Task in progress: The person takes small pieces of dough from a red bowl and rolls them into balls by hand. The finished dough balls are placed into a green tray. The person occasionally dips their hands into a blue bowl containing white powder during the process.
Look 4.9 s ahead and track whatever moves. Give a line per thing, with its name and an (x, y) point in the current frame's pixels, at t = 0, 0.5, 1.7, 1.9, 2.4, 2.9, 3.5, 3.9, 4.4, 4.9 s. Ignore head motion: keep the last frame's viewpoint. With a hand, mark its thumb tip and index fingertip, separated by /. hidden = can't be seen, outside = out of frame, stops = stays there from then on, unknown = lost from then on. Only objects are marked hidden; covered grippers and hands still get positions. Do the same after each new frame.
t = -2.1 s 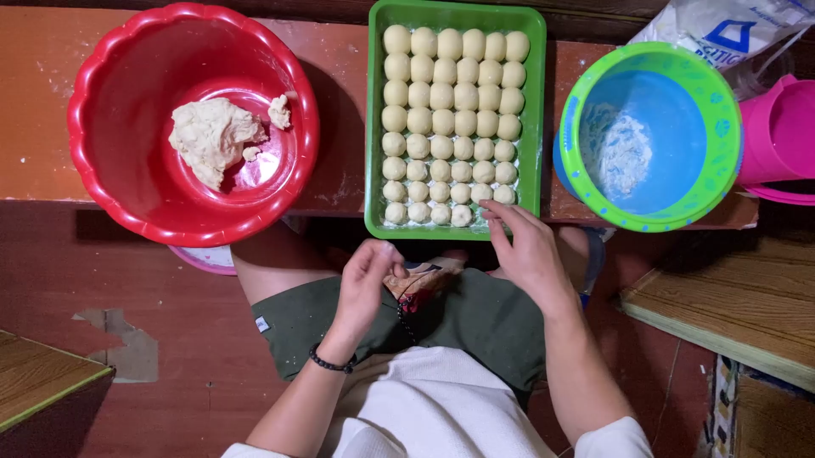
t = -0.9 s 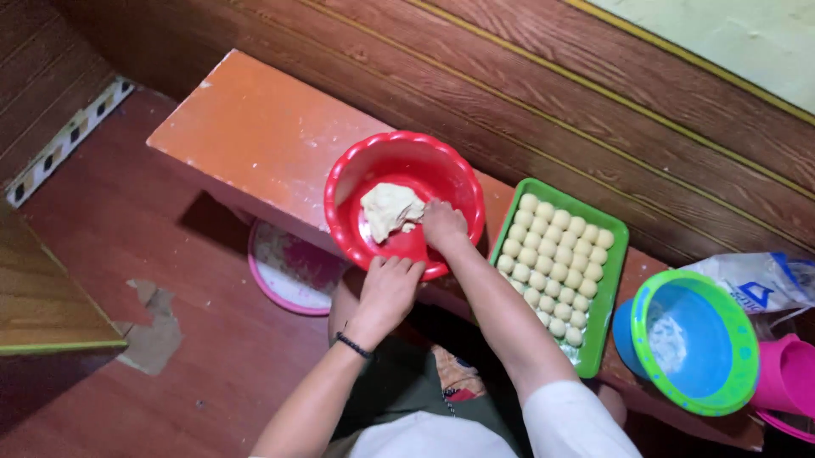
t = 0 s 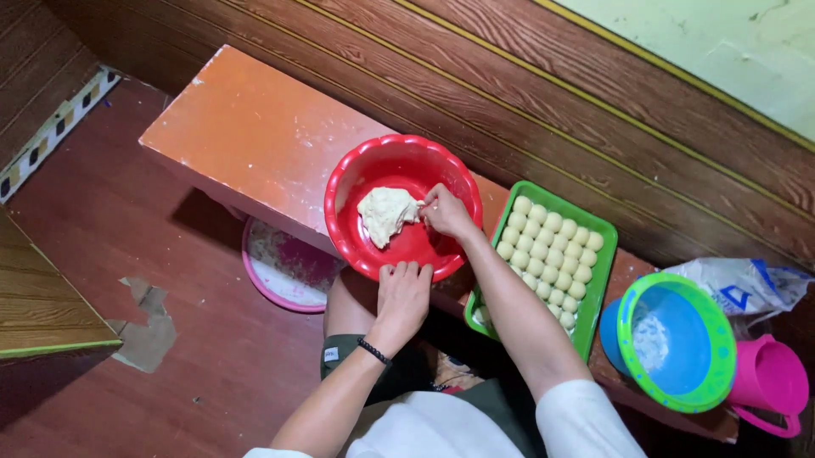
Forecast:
small dough piece: hidden (448, 198) hidden hidden hidden (506, 234) (553, 304) (561, 316) (568, 331) (563, 346)
large dough lump: (387, 212) (387, 212) (394, 229) (398, 232) (410, 236) (428, 238) stops
left hand: (424, 285)/(427, 272) (428, 289)/(430, 276) (436, 286)/(432, 274) (445, 292)/(434, 274) (417, 249)/(402, 211) (431, 247)/(414, 218) (506, 274)/(519, 266) (539, 315)/(545, 282) (570, 333)/(571, 321) (569, 332)/(567, 335)
right hand: (423, 213)/(426, 204) (447, 199)/(439, 193) (412, 253)/(418, 255) (422, 213)/(423, 211) (414, 226)/(417, 223) (502, 236)/(500, 229) (554, 287)/(537, 271) (578, 294)/(547, 284) (562, 341)/(568, 319) (570, 350)/(570, 335)

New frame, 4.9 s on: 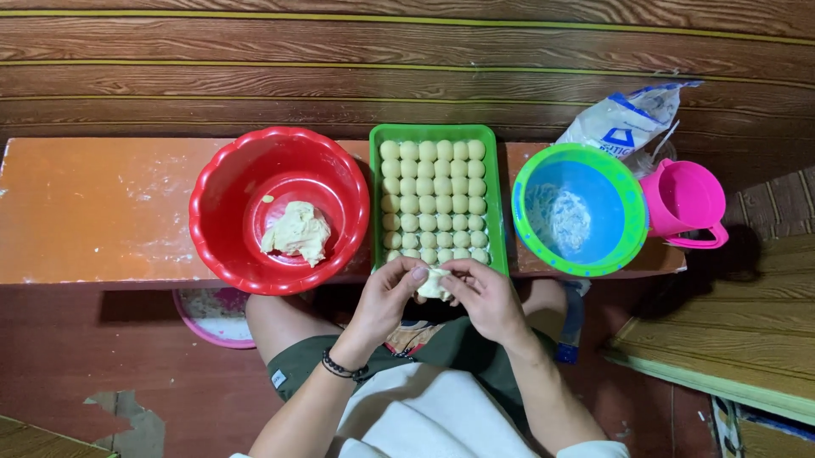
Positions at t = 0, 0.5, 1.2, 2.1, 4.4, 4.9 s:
left hand: (424, 269)/(430, 271) (427, 279)/(426, 268) (426, 283)/(432, 267) (437, 290)/(441, 282) (343, 252)/(388, 221) (354, 263)/(401, 238)
right hand: (445, 281)/(441, 266) (439, 287)/(438, 261) (441, 295)/(442, 273) (441, 302)/(437, 268) (345, 352)/(341, 267) (364, 324)/(367, 239)

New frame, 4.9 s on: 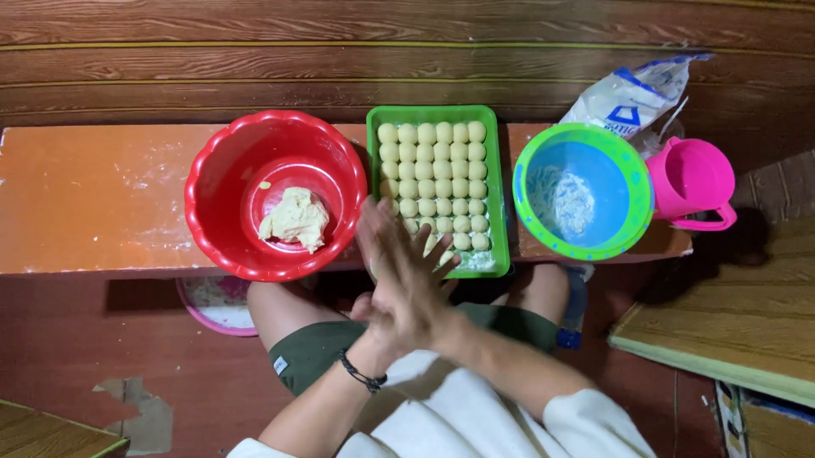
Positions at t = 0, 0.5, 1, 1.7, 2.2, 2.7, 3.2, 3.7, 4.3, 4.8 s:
small dough piece: hidden hidden (407, 256) (396, 279) (346, 307) (346, 313) (365, 306) (388, 298) (393, 306) (395, 310)
tiny dough scrap: hidden hidden hidden (432, 287) (595, 174) (339, 228) stops
left hand: (350, 250)/(397, 224) (369, 241)/(415, 220) (389, 240)/(417, 222) (412, 276)/(415, 266) (348, 294)/(363, 291) (350, 285)/(348, 251) (355, 254)/(386, 224) (342, 238)/(384, 206) (364, 240)/(403, 227) (397, 286)/(405, 296)
right hand: (358, 310)/(360, 224) (369, 282)/(369, 216) (404, 269)/(411, 241) (415, 279)/(412, 273) (564, 178)/(584, 187) (350, 217)/(336, 200) (352, 296)/(351, 222) (359, 320)/(359, 242) (370, 294)/(359, 244) (435, 188)/(442, 169)

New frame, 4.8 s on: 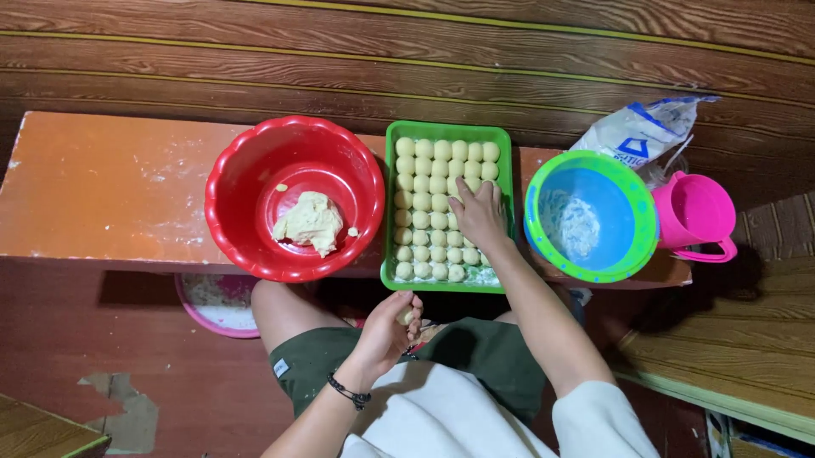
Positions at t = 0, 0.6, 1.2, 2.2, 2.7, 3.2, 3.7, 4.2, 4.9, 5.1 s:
small dough piece: (406, 316) (404, 310) (401, 315) hidden hidden (434, 272) (433, 267) (441, 277) stops
left hand: (409, 292)/(417, 302) (407, 286)/(420, 292) (405, 292)/(415, 296) (405, 259)/(427, 250) (388, 245)/(431, 235) (429, 260)/(449, 246) (424, 271)/(433, 264) (437, 279)/(440, 280) (436, 281)/(433, 265) (430, 275)/(431, 267)
right hand: (449, 199)/(457, 180) (421, 205)/(430, 184) (435, 216)/(444, 196) (389, 275)/(387, 232) (382, 302)/(391, 247) (429, 255)/(436, 212) (436, 277)/(435, 256) (454, 274)/(451, 265) (438, 290)/(444, 265) (454, 281)/(447, 268)

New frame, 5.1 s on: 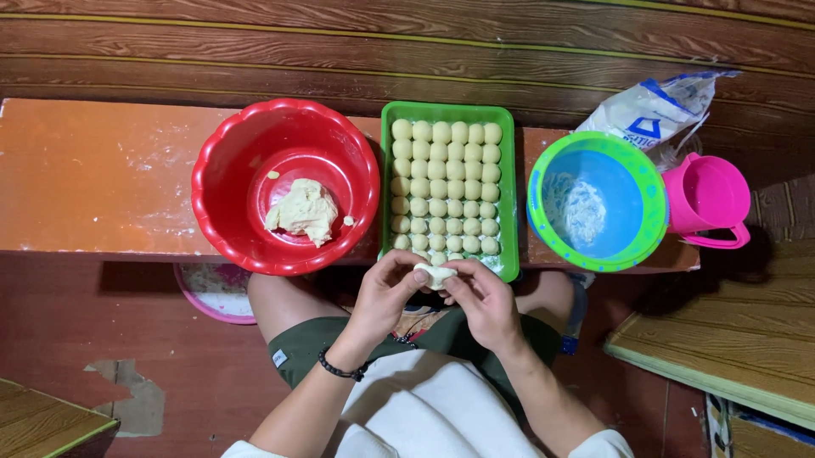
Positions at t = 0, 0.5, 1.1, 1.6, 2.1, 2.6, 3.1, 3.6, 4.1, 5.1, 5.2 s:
right hand: (451, 279)/(443, 265) (446, 286)/(442, 263) (448, 279)/(447, 266) (447, 276)/(447, 263) (457, 275)/(452, 267) (439, 284)/(438, 265) (452, 277)/(450, 265) (461, 275)/(463, 267) (452, 277)/(447, 271) (442, 280)/(439, 253) (443, 282)/(443, 256)

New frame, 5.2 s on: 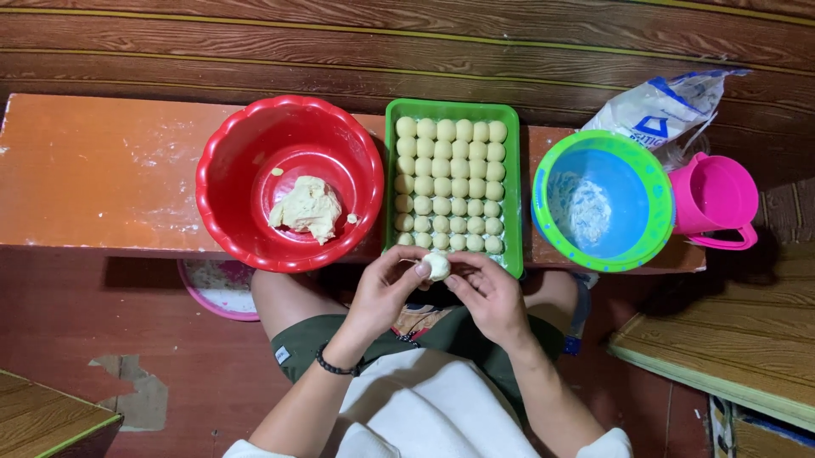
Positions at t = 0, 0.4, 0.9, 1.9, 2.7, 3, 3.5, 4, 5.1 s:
small dough piece: (436, 266) (438, 274) (439, 273) (437, 276) (534, 248) (537, 250) (523, 263) (516, 260) hidden
left hand: (429, 270)/(429, 256) (430, 272)/(431, 263) (433, 278)/(435, 262) (430, 279)/(431, 268) (383, 257)/(398, 256) (387, 259)/(401, 258) (400, 268)/(413, 267) (404, 269)/(416, 268) (398, 234)/(442, 229)
right hand: (448, 279)/(448, 254) (446, 286)/(449, 257) (448, 281)/(446, 258) (445, 286)/(438, 256) (532, 250)/(529, 200) (539, 250)/(529, 207) (520, 261)/(513, 214) (520, 254)/(515, 204) (394, 316)/(397, 255)

